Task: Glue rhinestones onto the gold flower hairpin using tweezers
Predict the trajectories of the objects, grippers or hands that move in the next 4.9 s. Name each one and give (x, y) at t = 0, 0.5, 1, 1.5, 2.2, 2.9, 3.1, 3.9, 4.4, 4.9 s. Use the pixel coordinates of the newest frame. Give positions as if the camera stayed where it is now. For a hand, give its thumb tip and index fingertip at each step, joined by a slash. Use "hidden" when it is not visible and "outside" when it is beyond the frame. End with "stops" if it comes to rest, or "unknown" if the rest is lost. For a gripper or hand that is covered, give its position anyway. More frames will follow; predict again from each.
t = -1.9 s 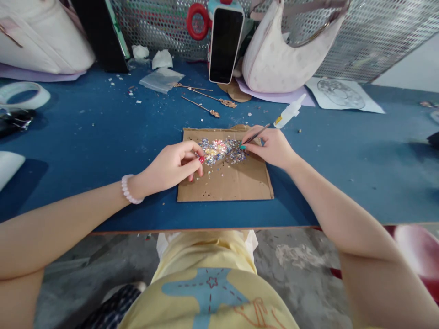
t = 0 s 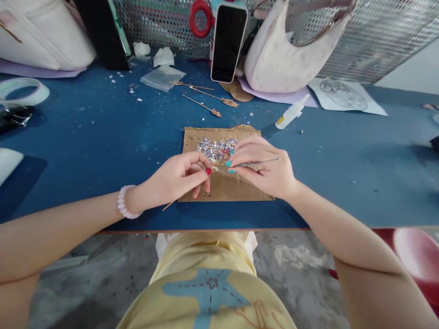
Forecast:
gold flower hairpin: (195, 182) (195, 182) (195, 182) (195, 182) (193, 184) (196, 181) (195, 176) (194, 174) stops
metal tweezers: (252, 163) (252, 163) (252, 163) (252, 164) (250, 174) (251, 167) (269, 138) (256, 139) (256, 139) (260, 137)
left hand: (209, 174)/(210, 173) (208, 174)/(209, 173) (210, 174)/(209, 173) (210, 175)/(211, 173) (208, 170)/(209, 170) (211, 169)/(209, 167) (207, 162)/(206, 162) (204, 160)/(204, 159) (203, 161)/(204, 160) (206, 157)/(204, 159)
right hand: (231, 166)/(231, 170) (231, 166)/(230, 170) (231, 166)/(230, 170) (233, 165)/(230, 170) (231, 172)/(228, 174) (231, 167)/(232, 169) (247, 144)/(246, 145) stops

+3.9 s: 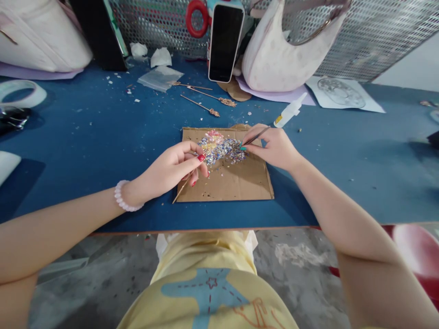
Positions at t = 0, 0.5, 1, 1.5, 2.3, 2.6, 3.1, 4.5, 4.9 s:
metal tweezers: (254, 138) (254, 138) (257, 136) (239, 153) (230, 153) (230, 156) (251, 136) (249, 138) (248, 138)
left hand: (202, 160)/(202, 159) (202, 161)/(203, 159) (204, 157)/(202, 158) (203, 156)/(205, 157) (202, 156)/(203, 157) (201, 154)/(202, 155) stops
right hand: (244, 145)/(242, 145) (244, 145)/(243, 145) (245, 144)/(243, 144) (227, 154)/(223, 156) (223, 155)/(219, 156) (223, 158)/(219, 159) (244, 140)/(242, 141) (244, 145)/(241, 149) (244, 145)/(242, 151)

